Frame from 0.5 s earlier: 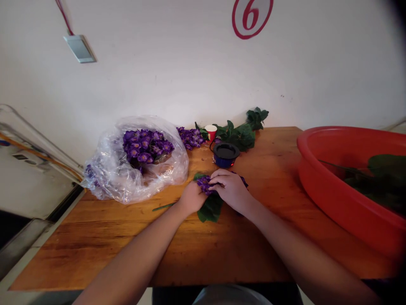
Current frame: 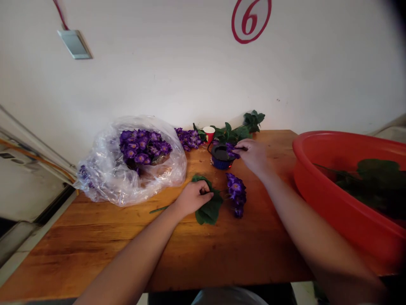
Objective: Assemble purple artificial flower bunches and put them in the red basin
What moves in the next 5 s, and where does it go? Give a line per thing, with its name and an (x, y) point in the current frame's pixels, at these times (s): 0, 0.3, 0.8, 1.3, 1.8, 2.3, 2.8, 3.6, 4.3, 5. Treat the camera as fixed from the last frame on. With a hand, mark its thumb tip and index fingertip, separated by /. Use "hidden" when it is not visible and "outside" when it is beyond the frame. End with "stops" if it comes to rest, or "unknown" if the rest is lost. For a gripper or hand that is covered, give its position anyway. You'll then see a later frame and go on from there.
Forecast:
purple flower sprig: (232, 152) (228, 150) (231, 149) (231, 148) (233, 150) (229, 181) (225, 181) stops
right hand: (234, 148)/(234, 149) (232, 149)/(230, 150) (234, 148)/(233, 148) (235, 146)/(234, 147) (236, 149)/(237, 149) (228, 179)/(231, 177) (225, 180)/(227, 179) (225, 181)/(227, 180) (226, 181)/(227, 180) (218, 190)/(218, 191)

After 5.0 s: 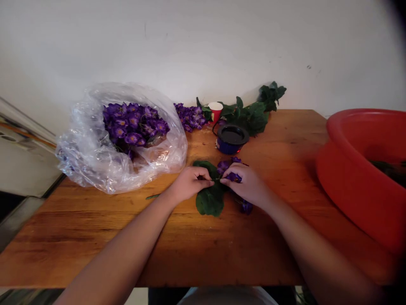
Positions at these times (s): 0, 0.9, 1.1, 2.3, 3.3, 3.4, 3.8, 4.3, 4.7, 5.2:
leafy artificial flower bunch with green stem: (214, 190) (214, 190) (214, 189) (214, 184) (217, 195) (218, 195) (222, 196) stops
purple flower sprig: hidden hidden hidden (133, 97) (224, 160) (223, 160) (234, 158) (245, 161) (273, 150) (290, 146)
left hand: (214, 183)/(210, 186) (212, 184)/(209, 187) (212, 185)/(209, 188) (127, 94)/(128, 99) (219, 176)/(222, 168) (219, 169)/(222, 165) (221, 169)/(226, 163) (227, 170)/(242, 155) (255, 152)/(279, 134) (262, 151)/(282, 126)
right hand: (222, 179)/(223, 180) (227, 180)/(221, 182) (226, 180)/(220, 181) (235, 174)/(234, 162) (240, 165)/(235, 169) (238, 167)/(232, 163) (232, 172)/(234, 155) (249, 165)/(250, 150) (277, 154)/(277, 142) (296, 150)/(301, 143)

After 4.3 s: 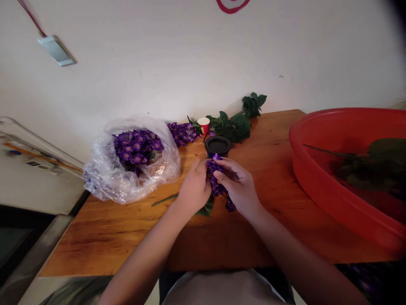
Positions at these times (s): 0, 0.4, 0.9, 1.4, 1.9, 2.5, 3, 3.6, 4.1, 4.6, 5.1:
leafy artificial flower bunch with green stem: (210, 199) (210, 199) (210, 199) (208, 189) (203, 186) (207, 193) stops
purple flower sprig: (215, 170) (231, 161) (240, 158) (240, 158) (247, 157) (238, 161) (234, 162) (227, 147) (221, 138) (220, 140) (216, 144)
left hand: (205, 178)/(215, 166) (220, 164)/(233, 149) (224, 162)/(233, 144) (185, 198)/(188, 197) (175, 195)/(179, 193) (185, 196)/(185, 198) (201, 182)/(204, 182) (204, 189)/(203, 191) (201, 185)/(203, 186) stops
right hand: (215, 173)/(216, 163) (232, 164)/(234, 155) (242, 161)/(246, 155) (242, 159)/(244, 156) (247, 157)/(254, 154) (238, 161)/(243, 158) (235, 163)/(237, 160) (227, 148)/(226, 147) (220, 140)/(219, 139) (220, 140)/(218, 139) (215, 143)/(216, 144)

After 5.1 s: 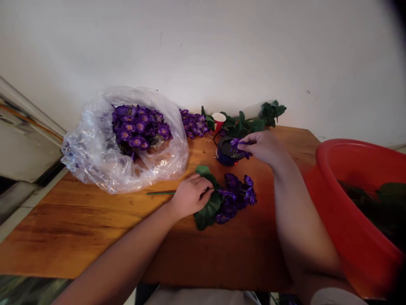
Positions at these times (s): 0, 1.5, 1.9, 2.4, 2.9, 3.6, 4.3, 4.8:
purple flower sprig: (238, 147) (235, 178) (236, 179) (235, 182) (233, 179) (224, 180) stops
right hand: (238, 146)/(237, 146) (237, 179)/(238, 176) (238, 178)/(241, 175) (236, 178)/(237, 174) (224, 185)/(225, 185) (223, 185)/(221, 189) (221, 188)/(220, 188) (222, 183)/(219, 185)

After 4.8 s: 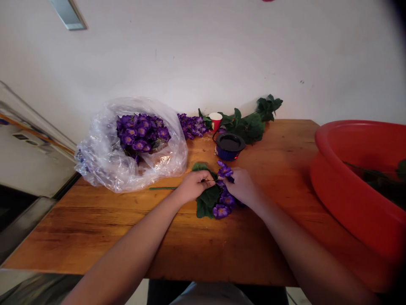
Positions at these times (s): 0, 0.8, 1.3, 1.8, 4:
leafy artificial flower bunch with green stem: (214, 192) (215, 194) (215, 170) (181, 147) (203, 143)
left hand: (214, 183)/(212, 186) (216, 185)/(212, 188) (202, 164)/(198, 169) (172, 153)/(182, 149) (202, 170)/(196, 170)
right hand: (222, 177)/(220, 179) (221, 179)/(223, 181) (267, 152)/(272, 166) (219, 180)/(227, 193) (218, 180)/(216, 195)

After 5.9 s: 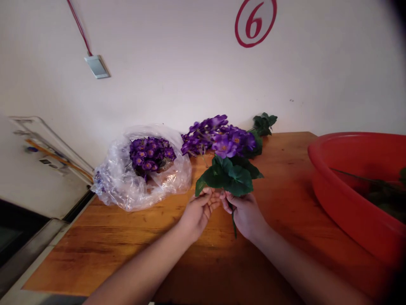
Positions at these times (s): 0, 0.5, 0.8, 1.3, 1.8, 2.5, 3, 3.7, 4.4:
leafy artificial flower bunch with green stem: (225, 163) (215, 164) (212, 167) (212, 167) (207, 174) (225, 212) (221, 213) (218, 221) hidden
left hand: (214, 192)/(214, 195) (194, 182)/(194, 176) (208, 184)/(208, 180) (204, 188)/(203, 187) (190, 185)/(190, 182) (214, 202)/(217, 205) stops
right hand: (225, 193)/(229, 195) (220, 194)/(228, 197) (216, 200)/(220, 201) (216, 202)/(218, 200) (247, 182)/(246, 185) (251, 183)/(261, 189) (227, 196)/(232, 196) (212, 196)/(218, 206) (179, 176)/(188, 179)

